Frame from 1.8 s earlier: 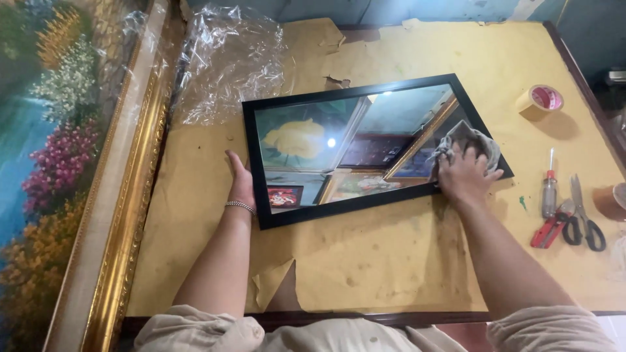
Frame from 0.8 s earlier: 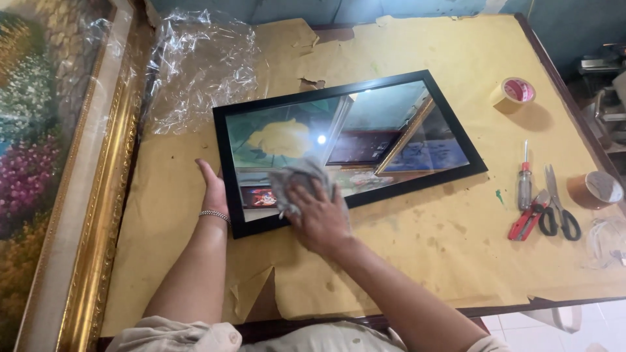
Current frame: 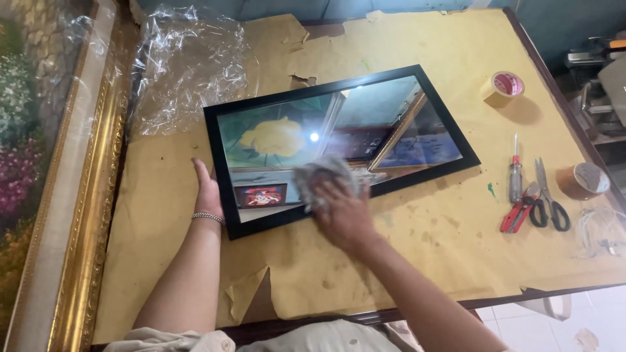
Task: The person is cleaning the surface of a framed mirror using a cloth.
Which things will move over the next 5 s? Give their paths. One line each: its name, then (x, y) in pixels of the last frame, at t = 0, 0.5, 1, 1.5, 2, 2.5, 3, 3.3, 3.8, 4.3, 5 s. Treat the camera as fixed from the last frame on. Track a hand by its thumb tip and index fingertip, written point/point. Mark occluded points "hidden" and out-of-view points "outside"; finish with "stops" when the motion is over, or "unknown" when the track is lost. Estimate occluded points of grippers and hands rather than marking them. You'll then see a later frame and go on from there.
gray cleaning cloth: (328, 182) (379, 177) (449, 150) (390, 153) (277, 178) (420, 141) (307, 180) (394, 146) (289, 187) (353, 130) (363, 112)
left hand: (194, 152)/(227, 147) (212, 156)/(228, 153) (218, 153)/(237, 151) (217, 153)/(236, 151) (223, 153)/(240, 151) (214, 155)/(228, 156) (217, 158)/(231, 156) (218, 158)/(234, 157) (214, 160)/(232, 162) (224, 163)/(229, 158) (225, 159)/(222, 152)
right hand: (315, 206)/(311, 187) (349, 204)/(361, 176) (418, 159)/(437, 147) (373, 176)/(372, 160) (261, 212)/(253, 183) (390, 148)/(410, 136) (291, 209)/(286, 183) (367, 155)/(381, 141) (269, 216)/(266, 188) (336, 148)/(343, 127) (351, 128)/(360, 111)

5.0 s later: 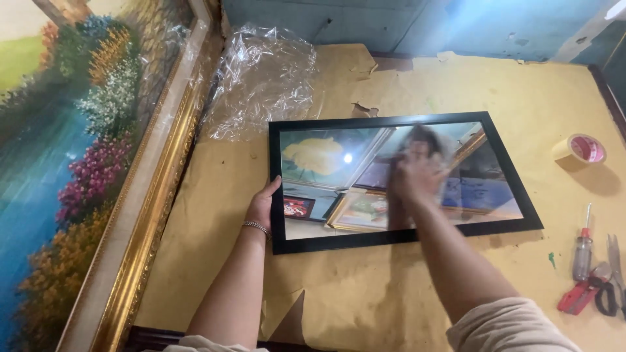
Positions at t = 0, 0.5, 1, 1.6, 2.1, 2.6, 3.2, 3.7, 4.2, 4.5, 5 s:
black-framed rectangular mirror: (391, 179) (391, 177) (385, 174) (379, 178) (386, 176) (392, 177) (493, 51) outside outside outside outside
gray cleaning cloth: (424, 152) (406, 113) (499, 126) (509, 165) (327, 214) (555, 291) hidden hidden hidden hidden hidden
left hand: (285, 175)/(281, 167) (278, 171)/(279, 170) (281, 166)/(291, 173) (272, 179)/(283, 182) (282, 172)/(293, 172) (297, 170)/(290, 155) (302, 134)/(305, 135) outside outside outside outside
right hand: (406, 163)/(419, 148) (387, 134)/(390, 111) (464, 131)/(488, 123) (475, 161)/(498, 160) (315, 246)/(305, 219) (468, 255)/(515, 244) (611, 77)/(551, 96) outside outside unknown

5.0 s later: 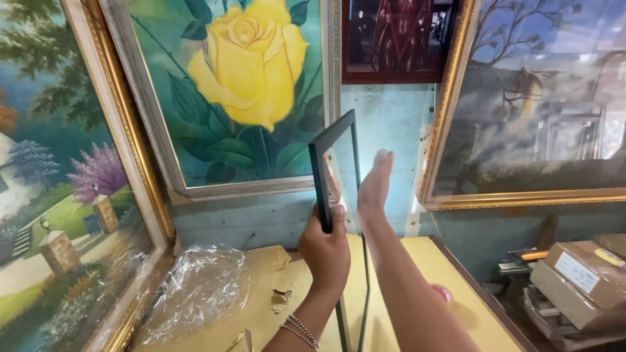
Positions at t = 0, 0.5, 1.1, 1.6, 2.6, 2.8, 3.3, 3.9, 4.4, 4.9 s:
black-framed rectangular mirror: (345, 244) (326, 236) (295, 253) (294, 291) (262, 327) (257, 326) (256, 334) (274, 342) stops
gray cleaning cloth: hidden hidden hidden outside outside outside (280, 319) outside (262, 317) (203, 347)
left hand: (340, 208)/(333, 207) (305, 206)/(311, 224) (216, 257)/(225, 247) (207, 262)/(227, 261) (166, 332)/(192, 328) (160, 337)/(184, 335) outside outside outside outside
right hand: (384, 155)/(393, 152) (329, 237)/(316, 229) (341, 312)/(320, 282) outside outside (176, 342)/(174, 336) (280, 323)/(278, 312) outside (261, 307)/(261, 293) (188, 332)/(190, 331)

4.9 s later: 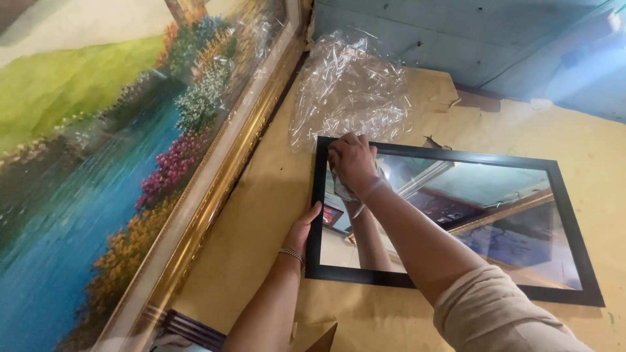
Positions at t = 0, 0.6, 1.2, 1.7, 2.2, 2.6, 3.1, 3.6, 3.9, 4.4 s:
black-framed rectangular mirror: (445, 216) (444, 217) (450, 227) (445, 221) (446, 226) (443, 229) (439, 221) (439, 219) (442, 223) (439, 219)
gray cleaning cloth: (350, 181) (347, 186) (436, 287) (476, 274) (512, 271) (519, 280) (367, 257) (419, 238) (453, 263) (378, 269)
left hand: (320, 196)/(314, 184) (319, 199)/(316, 190) (328, 203)/(321, 190) (327, 201)/(320, 190) (341, 200)/(332, 189) (339, 204)/(330, 192) (326, 203)/(320, 192) (320, 199)/(312, 190) (328, 202)/(319, 194) (323, 199)/(319, 190)
right hand: (331, 153)/(332, 151) (330, 160)/(332, 159) (378, 278)/(381, 271) (472, 246)/(472, 243) (518, 242)/(521, 241) (524, 251)/(523, 246) (342, 260)/(335, 240) (386, 231)/(404, 208) (417, 256)/(425, 233) (329, 268)/(335, 232)

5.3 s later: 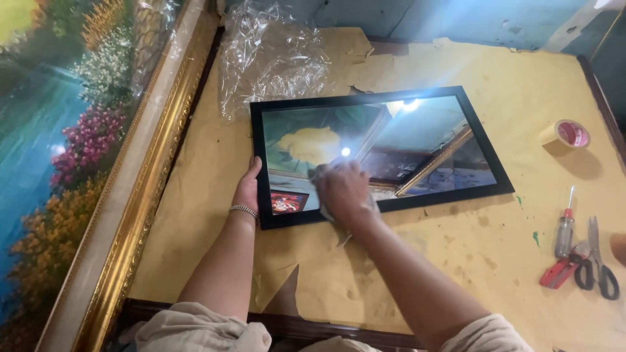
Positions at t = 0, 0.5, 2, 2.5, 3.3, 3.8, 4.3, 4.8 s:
gray cleaning cloth: (337, 188) (330, 200) (390, 185) (427, 180) (474, 169) (411, 180) (335, 186) (488, 170)
left hand: (255, 158)/(249, 156) (258, 159)/(250, 156) (261, 158)/(256, 151) (260, 158)/(255, 153) (263, 160)/(270, 157) (261, 159)/(269, 156) (252, 164)/(248, 156) (262, 161)/(256, 153)
right hand: (317, 180)/(325, 186) (307, 191)/(311, 180) (366, 184)/(366, 163) (394, 169)/(417, 152) (456, 154)/(478, 146) (376, 181)/(382, 155) (290, 200)/(290, 166) (469, 159)/(485, 146)

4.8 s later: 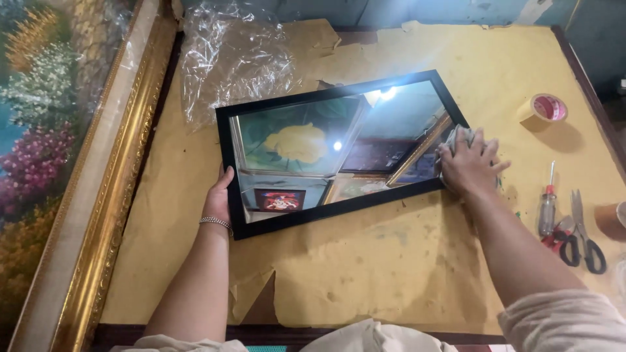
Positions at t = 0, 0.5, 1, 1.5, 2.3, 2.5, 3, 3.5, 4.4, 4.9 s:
black-framed rectangular mirror: (344, 151) (343, 149) (345, 143) (349, 140) (343, 138) (346, 139) (348, 144) (344, 151) (346, 153) (341, 156)
gray cleaning cloth: (464, 154) (316, 194) (294, 170) (270, 110) (392, 111) (302, 151) (371, 179) (491, 173) (407, 188) (452, 190)
left hand: (230, 167)/(225, 158) (210, 163)/(226, 155) (195, 162)/(224, 154) (207, 152)/(228, 154) (207, 122)/(230, 141) (193, 152)/(216, 150) (180, 177)/(212, 164) (188, 176)/(226, 158) (185, 173)/(226, 153) (189, 169)/(227, 154)
right hand: (442, 144)/(459, 130) (271, 209)/(263, 179) (239, 183)/(240, 147) (234, 108)/(235, 88) (357, 92)/(375, 78) (255, 146)/(265, 116) (329, 197)/(326, 170) (455, 154)/(484, 146) (352, 205)/(361, 194) (418, 157)/(424, 153)

